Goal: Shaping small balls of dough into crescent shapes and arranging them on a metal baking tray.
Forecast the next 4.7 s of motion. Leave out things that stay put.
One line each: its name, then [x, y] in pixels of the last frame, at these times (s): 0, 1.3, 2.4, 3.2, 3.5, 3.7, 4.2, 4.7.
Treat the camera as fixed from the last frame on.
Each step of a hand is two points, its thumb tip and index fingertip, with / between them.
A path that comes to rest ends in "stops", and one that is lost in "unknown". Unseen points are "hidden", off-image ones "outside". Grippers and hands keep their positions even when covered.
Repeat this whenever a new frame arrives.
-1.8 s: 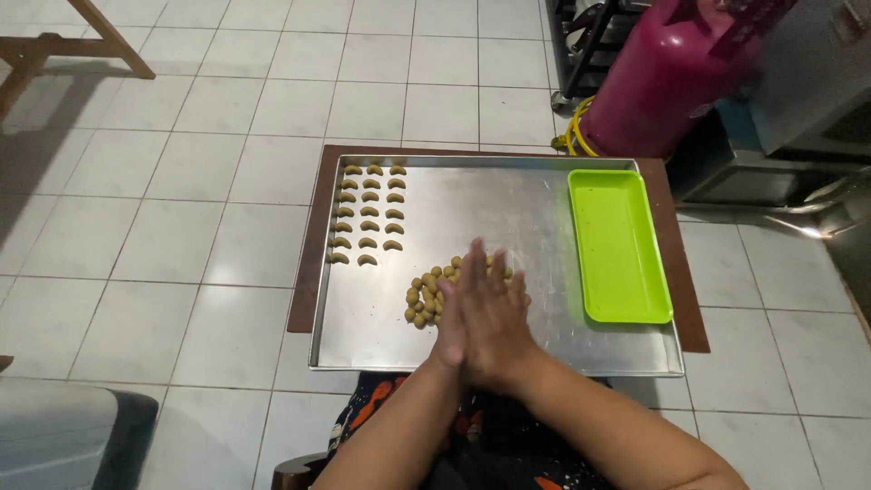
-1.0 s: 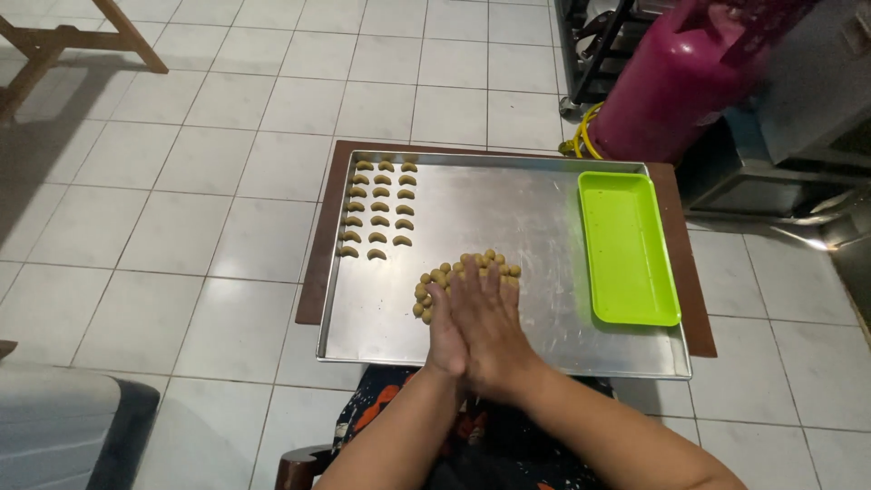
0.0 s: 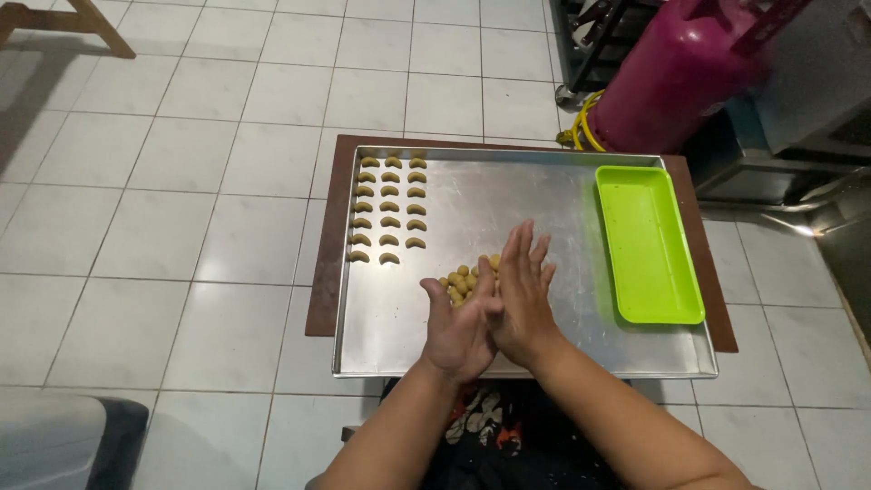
small yellow dough piece: hidden hidden hidden hidden [477, 307] [478, 307] [477, 303] [428, 265]
left hand: [410, 285]/[497, 254] [417, 263]/[515, 237] [424, 280]/[494, 244] [418, 275]/[502, 248] [412, 278]/[487, 258] [415, 278]/[478, 261] [440, 271]/[473, 256] [343, 261]/[363, 248]
right hand: [481, 305]/[515, 235] [461, 335]/[492, 241] [483, 284]/[512, 221] [468, 279]/[500, 220] [483, 303]/[492, 256] [472, 318]/[473, 298] [480, 313]/[475, 297] [434, 272]/[434, 258]

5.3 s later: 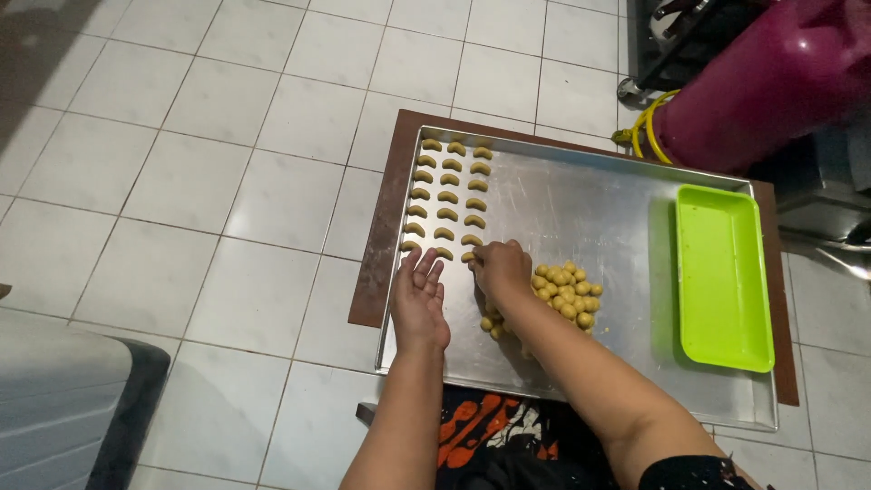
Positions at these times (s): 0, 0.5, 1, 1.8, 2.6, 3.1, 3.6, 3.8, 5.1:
left hand: [404, 261]/[417, 248] [412, 257]/[427, 247] [480, 274]/[497, 274] [523, 283]/[601, 309] [570, 309]/[655, 308] [583, 288]/[666, 286] [580, 284]/[693, 267] [589, 283]/[682, 280] [574, 281]/[639, 314]
right hand: [474, 266]/[473, 255] [538, 272]/[534, 260] [546, 312]/[531, 288] [576, 313]/[567, 271] [589, 336]/[655, 274] [588, 430]/[604, 311] [645, 375]/[666, 267] [594, 426]/[623, 290] [584, 431]/[594, 304]

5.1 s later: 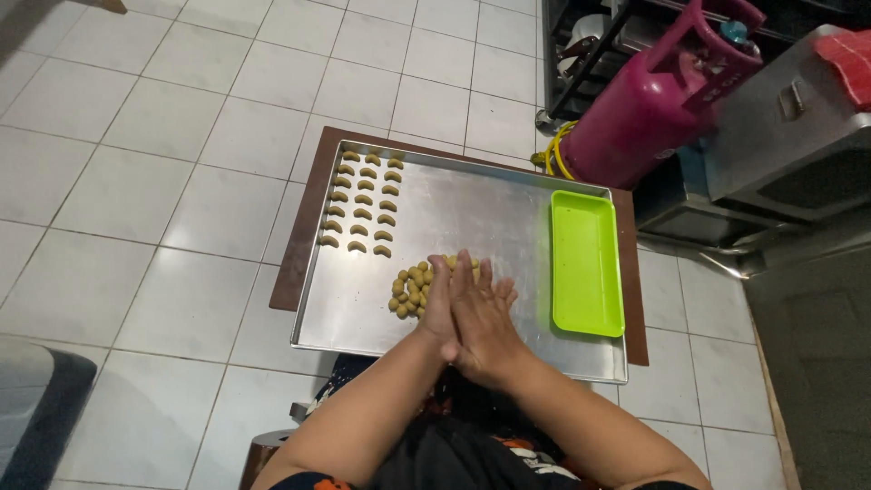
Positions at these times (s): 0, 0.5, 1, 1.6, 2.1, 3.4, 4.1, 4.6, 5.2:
small yellow dough piece: hidden hidden hidden hidden hidden [452, 281] [429, 237] [421, 166] [417, 159]
left hand: [429, 244]/[472, 265] [420, 253]/[489, 252] [422, 248]/[505, 254] [428, 238]/[506, 244] [422, 251]/[480, 244] [406, 248]/[471, 245] [410, 218]/[424, 219] [411, 214]/[415, 216] [411, 216]/[417, 216]
right hand: [442, 362]/[457, 268] [459, 342]/[472, 262] [470, 316]/[487, 240] [464, 311]/[480, 229] [446, 354]/[466, 255] [457, 300]/[464, 261] [439, 248]/[439, 243] [427, 178]/[430, 171] [418, 183]/[428, 167]

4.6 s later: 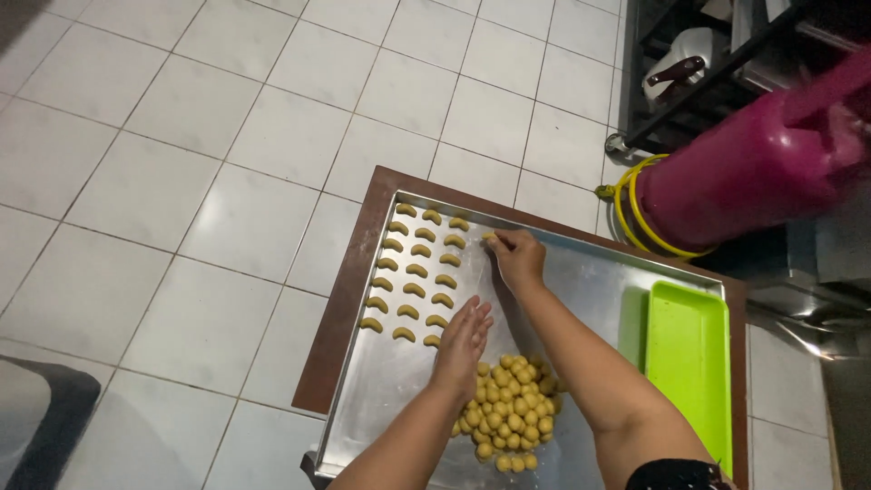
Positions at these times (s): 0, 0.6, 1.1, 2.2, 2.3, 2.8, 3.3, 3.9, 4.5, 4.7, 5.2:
left hand: [472, 308]/[474, 298] [472, 310]/[476, 300] [490, 345]/[496, 333] [510, 435]/[605, 451] outside/[552, 440] [473, 447]/[594, 443] [492, 460]/[604, 473] [482, 440]/[557, 441] [488, 435]/[591, 428] [476, 428]/[553, 409] [479, 427]/[581, 418]
right hand: [489, 241]/[494, 231] [478, 246]/[492, 227] [530, 434]/[529, 397] [540, 437]/[591, 383] outside/[563, 413] outside/[552, 425] outside/[592, 386] outside/[529, 464] outside/[579, 386] outside/[529, 458] outside/[558, 398]

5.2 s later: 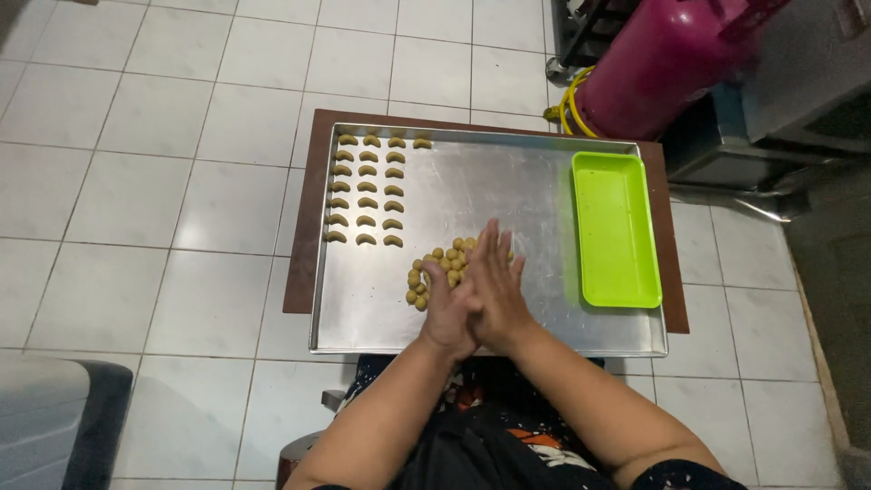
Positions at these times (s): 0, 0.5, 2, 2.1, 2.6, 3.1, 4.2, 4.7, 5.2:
small yellow dough piece: hidden hidden [477, 297] [475, 302] [471, 294] [441, 278] [422, 154] stops
left hand: [410, 244]/[499, 235] [416, 262]/[497, 269] [420, 249]/[477, 236] [429, 244]/[478, 232] [430, 251]/[476, 237] [401, 238]/[454, 230] [414, 225]/[431, 220] [418, 225]/[426, 216] [439, 233]/[471, 232]
right hand: [469, 309]/[485, 231] [475, 269]/[509, 206] [478, 305]/[477, 288] [478, 309]/[475, 292] [475, 301]/[470, 285] [443, 283]/[436, 265] [428, 164]/[423, 153] [473, 258]/[465, 250] [459, 277]/[465, 256]

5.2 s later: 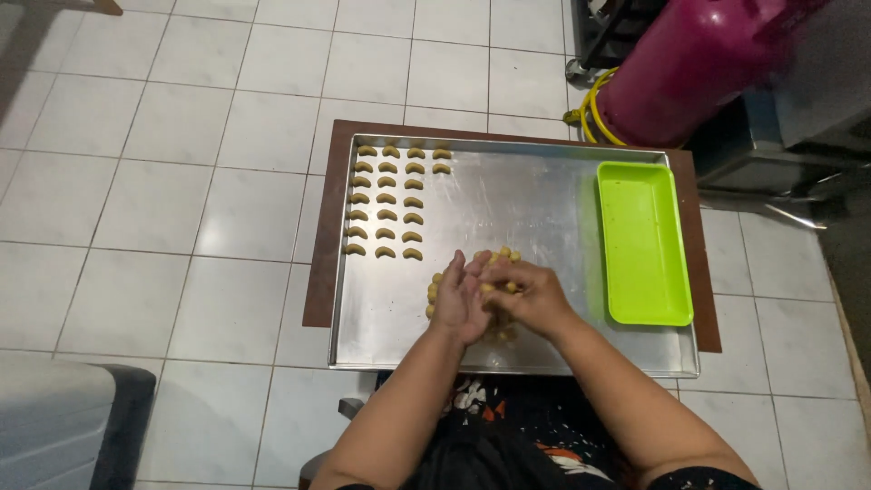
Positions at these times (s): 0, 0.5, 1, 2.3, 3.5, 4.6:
small yellow dough piece: [487, 287] hidden hidden hidden [499, 340] [490, 318]
left hand: [459, 253]/[492, 250] [442, 277]/[523, 253] [472, 355]/[537, 272] [453, 320]/[526, 285] [444, 287]/[521, 284] [455, 277]/[491, 264]
right hand: [479, 298]/[486, 276] [502, 316]/[509, 249] [487, 349]/[519, 276] [492, 311]/[534, 255] [492, 318]/[526, 247] [492, 327]/[491, 312]

